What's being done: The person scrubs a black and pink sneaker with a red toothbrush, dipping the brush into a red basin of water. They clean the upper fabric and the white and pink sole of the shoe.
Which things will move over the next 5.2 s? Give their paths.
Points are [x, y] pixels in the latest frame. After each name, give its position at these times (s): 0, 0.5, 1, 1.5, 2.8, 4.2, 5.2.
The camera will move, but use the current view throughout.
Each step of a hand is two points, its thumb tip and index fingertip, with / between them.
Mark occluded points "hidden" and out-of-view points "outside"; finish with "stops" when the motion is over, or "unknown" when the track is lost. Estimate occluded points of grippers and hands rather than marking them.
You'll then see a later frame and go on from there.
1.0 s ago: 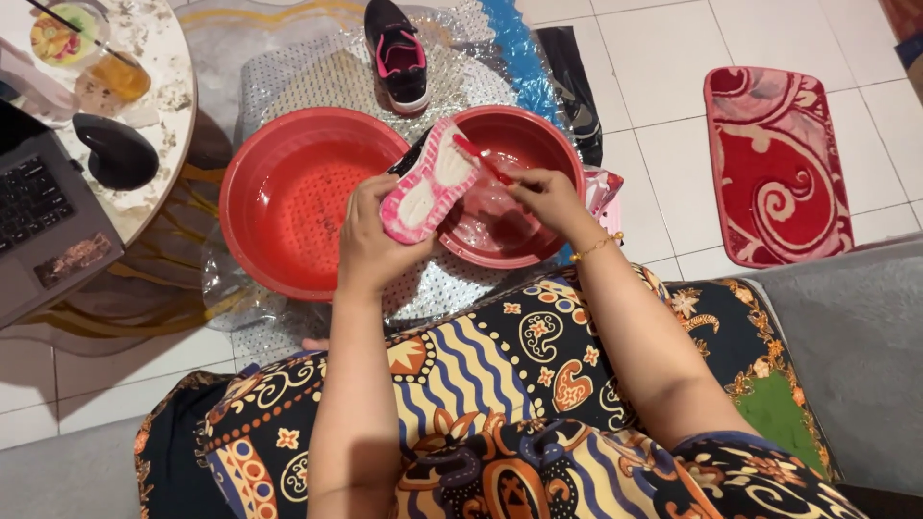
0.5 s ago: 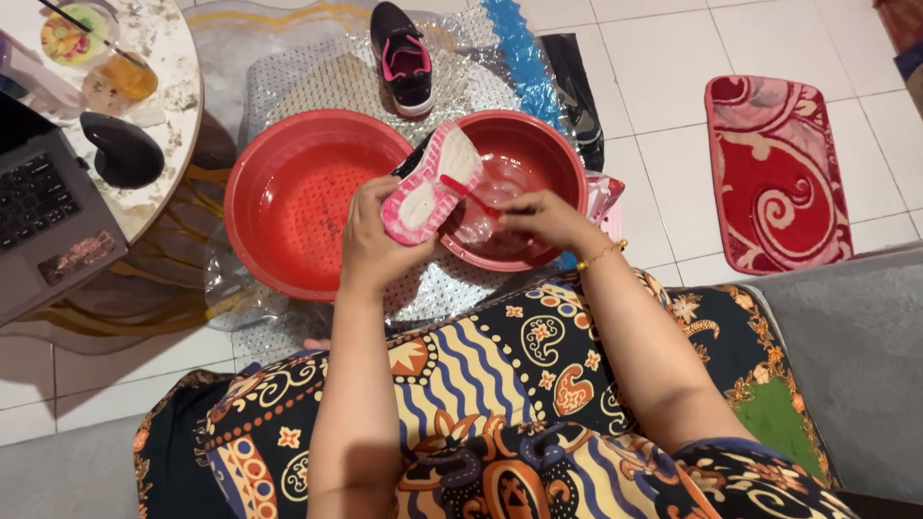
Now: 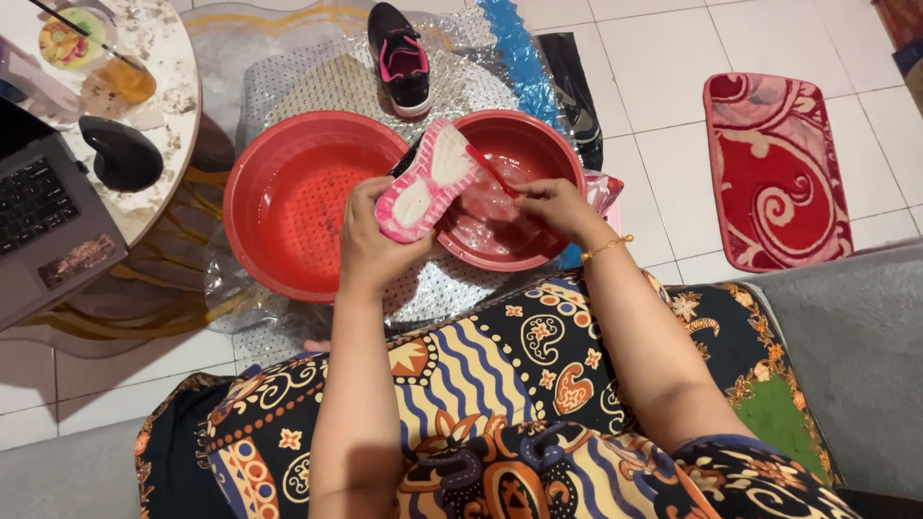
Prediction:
right hand: [516, 204]/[510, 188] [509, 211]/[503, 195] [512, 195]/[507, 184] [497, 236]/[486, 218] [527, 191]/[521, 175] [514, 193]/[510, 179] [510, 183]/[505, 174]

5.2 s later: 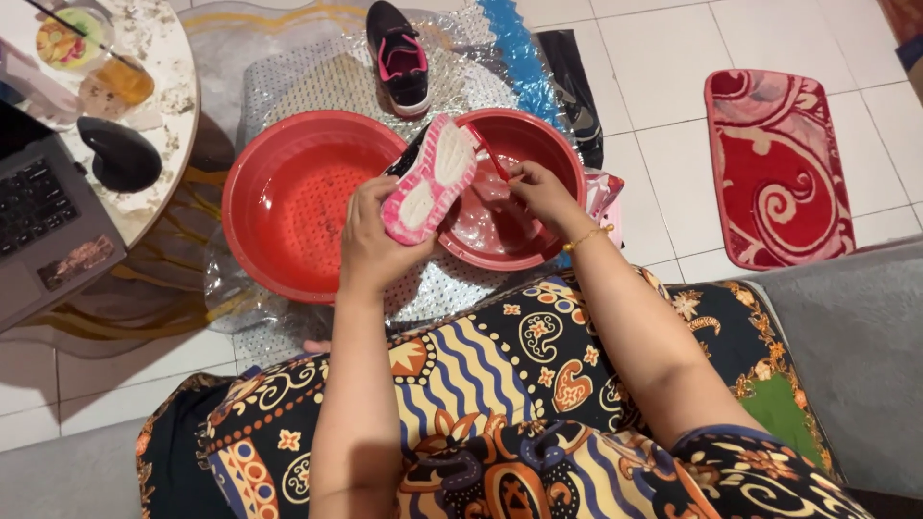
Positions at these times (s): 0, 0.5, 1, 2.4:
red toothbrush: [502, 172] [497, 171] [490, 167] [511, 211]
right hand: [509, 182]/[503, 173] [506, 180]/[501, 173] [497, 183]/[492, 174] [539, 218]/[527, 222]

